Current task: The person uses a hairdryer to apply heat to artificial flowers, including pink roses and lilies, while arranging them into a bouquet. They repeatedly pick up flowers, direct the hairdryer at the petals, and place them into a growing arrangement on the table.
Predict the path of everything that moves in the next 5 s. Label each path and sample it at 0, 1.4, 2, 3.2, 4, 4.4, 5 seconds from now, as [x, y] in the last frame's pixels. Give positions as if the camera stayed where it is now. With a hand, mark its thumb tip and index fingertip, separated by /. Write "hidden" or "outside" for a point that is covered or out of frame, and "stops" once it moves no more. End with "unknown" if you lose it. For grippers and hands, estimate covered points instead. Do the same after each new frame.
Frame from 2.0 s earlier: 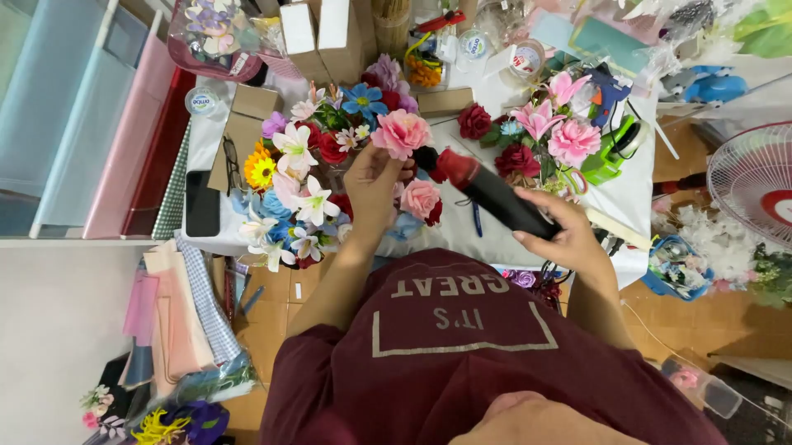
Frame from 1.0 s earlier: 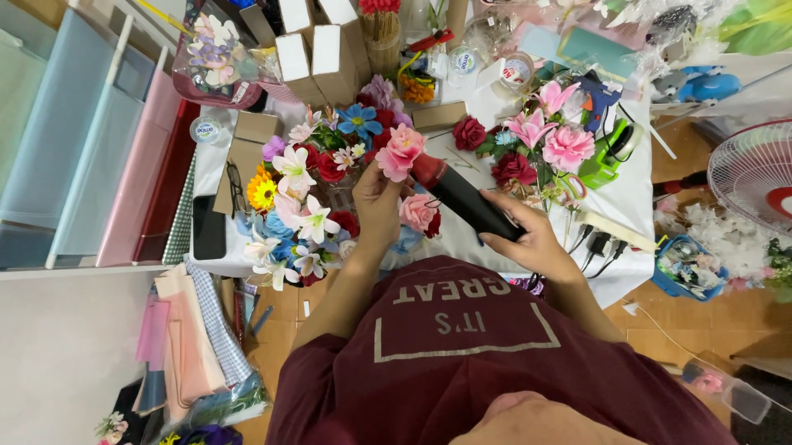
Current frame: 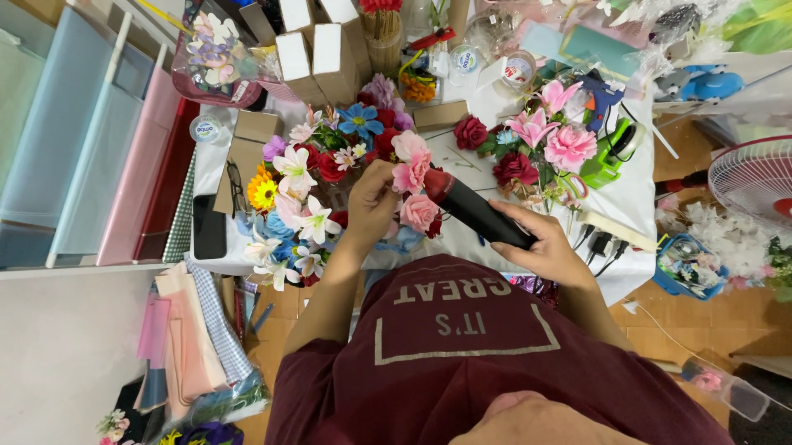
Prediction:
black and red heat gun: [478, 211] [497, 188] [484, 213] [493, 195] [485, 199] [483, 195] [494, 191]
pink artificial peony: [411, 171] [400, 159] [406, 167] [410, 178] [417, 192] [419, 188] [411, 176]
left hand: [402, 178]/[412, 174] [395, 169]/[389, 157] [400, 172]/[403, 174] [402, 182]/[410, 179] [406, 186]/[418, 187] [410, 186]/[420, 188] [400, 182]/[408, 176]
right hand: [494, 246]/[493, 205] [514, 232]/[521, 187] [506, 247]/[506, 209] [517, 234]/[516, 192] [509, 235]/[506, 196] [506, 232]/[503, 191] [515, 229]/[515, 188]

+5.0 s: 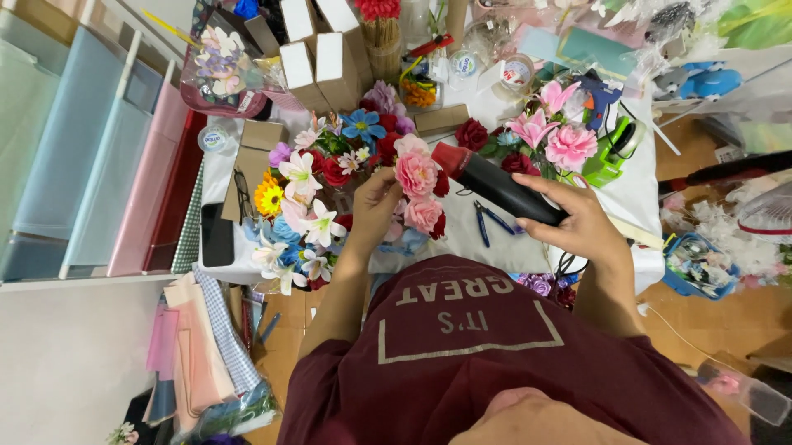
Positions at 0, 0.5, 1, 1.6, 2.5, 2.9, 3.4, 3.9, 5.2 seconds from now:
right hand: [520, 222]/[518, 181] [521, 224]/[520, 183] [521, 228]/[516, 187] [513, 222]/[510, 182] [523, 223]/[518, 183] [521, 224]/[516, 183] [514, 230]/[507, 193] [523, 231]/[517, 193] [528, 225]/[523, 182]

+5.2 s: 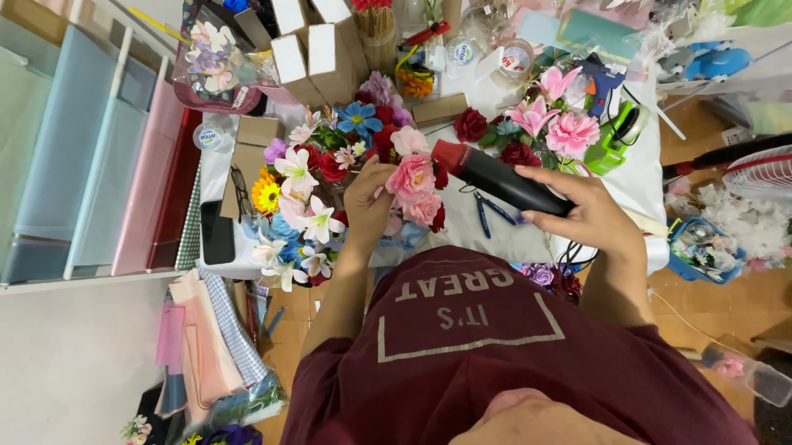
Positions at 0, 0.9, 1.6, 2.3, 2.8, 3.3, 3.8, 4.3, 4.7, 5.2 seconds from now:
black and red heat gun: [500, 179] [497, 187] [490, 183] [485, 189] [490, 181] [497, 179] [497, 173] [487, 190] [488, 193] [493, 198]
pink artificial peony: [412, 178] [412, 169] [420, 175] [418, 175] [418, 175] [413, 173] [413, 168] [405, 162] [406, 167] [398, 160]
left hand: [400, 176]/[406, 177] [401, 171]/[406, 164] [402, 176]/[415, 176] [408, 177]/[417, 171] [408, 181]/[419, 173] [404, 180]/[416, 176] [402, 175]/[413, 170] [397, 169]/[404, 165] [401, 173]/[404, 170] [400, 171]/[397, 163]
right hand: [528, 219]/[521, 176] [524, 223]/[517, 181] [520, 218]/[512, 177] [512, 222]/[503, 185] [517, 217]/[512, 179] [526, 215]/[518, 174] [526, 210]/[519, 170] [516, 222]/[504, 184] [517, 226]/[505, 187] [520, 230]/[511, 190]

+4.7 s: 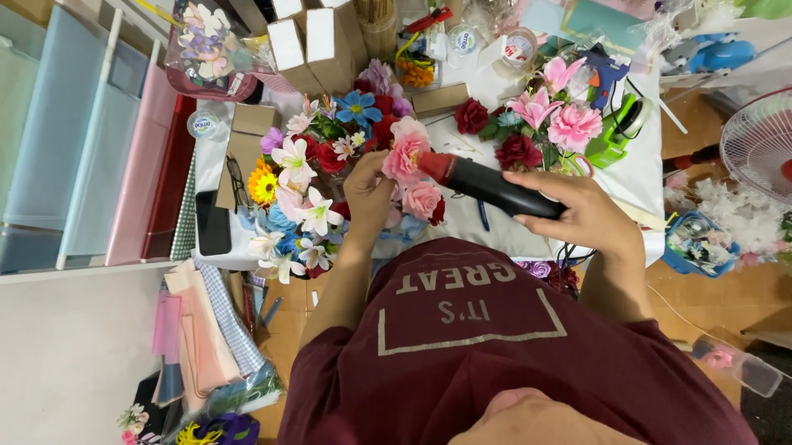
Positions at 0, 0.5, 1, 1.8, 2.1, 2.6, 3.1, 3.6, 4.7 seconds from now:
black and red heat gun: [490, 187] [494, 191] [466, 179] [441, 191] [442, 177] [424, 187] [404, 191] [404, 197] [431, 190]
pink artificial peony: [406, 158] [398, 151] [400, 141] [362, 139] [356, 140] [347, 152] [334, 148] [324, 164] [335, 167]
left hand: [401, 164]/[404, 162] [400, 162]/[397, 153] [399, 173]/[396, 157] [366, 166]/[359, 149] [359, 168]/[354, 149] [349, 173]/[343, 155] [334, 170]/[331, 156] [311, 172]/[316, 162] [331, 174]/[333, 160]
right hand: [518, 220]/[507, 180] [521, 224]/[513, 184] [490, 213]/[487, 173] [466, 223]/[461, 186] [464, 216]/[462, 172] [445, 225]/[443, 185] [423, 228]/[418, 189] [426, 228]/[420, 193] [454, 226]/[450, 189]

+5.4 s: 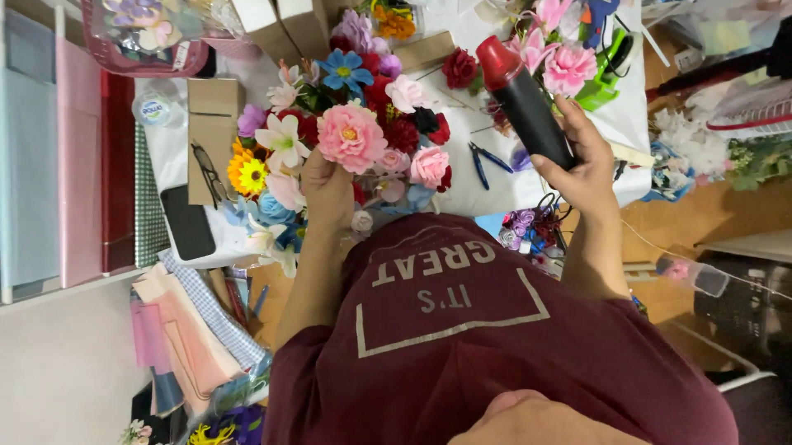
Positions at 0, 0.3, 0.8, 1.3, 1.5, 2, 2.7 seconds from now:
black and red heat gun: [525, 105] [484, 137] [451, 135] [459, 148] stops
pink artificial peony: [350, 137] [342, 135] [313, 140] [368, 144] [369, 146] [367, 142] [352, 157]
left hand: [350, 155]/[344, 128] [347, 149]/[336, 126] [309, 146]/[303, 128] [357, 155]/[358, 142] [358, 159]/[360, 146] [352, 157]/[350, 142] [209, 216]/[205, 207]
right hand: [532, 155]/[557, 97] [488, 165]/[498, 135] [445, 155]/[458, 127] [416, 143]/[420, 97] [371, 170]/[360, 130] [369, 156]/[359, 144] [352, 171]/[341, 162]

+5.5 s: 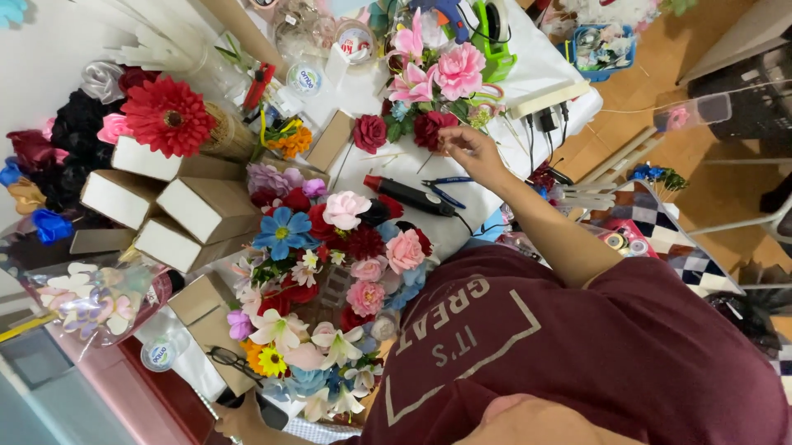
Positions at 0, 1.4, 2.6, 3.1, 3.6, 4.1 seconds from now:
pink artificial lily: [412, 84] [412, 84] [412, 84] [412, 84] [422, 65] [453, 170]
left hand: [252, 384]/[209, 406] [246, 385]/[207, 408] [233, 401]/[195, 434] [235, 416]/[209, 436] [419, 225]/[414, 209] [449, 193]/[446, 184]
right hand: [445, 145]/[437, 133] [437, 152]/[429, 136] [443, 148]/[436, 135] [443, 122]/[437, 117] [449, 110]/[439, 100] [449, 194]/[443, 177]

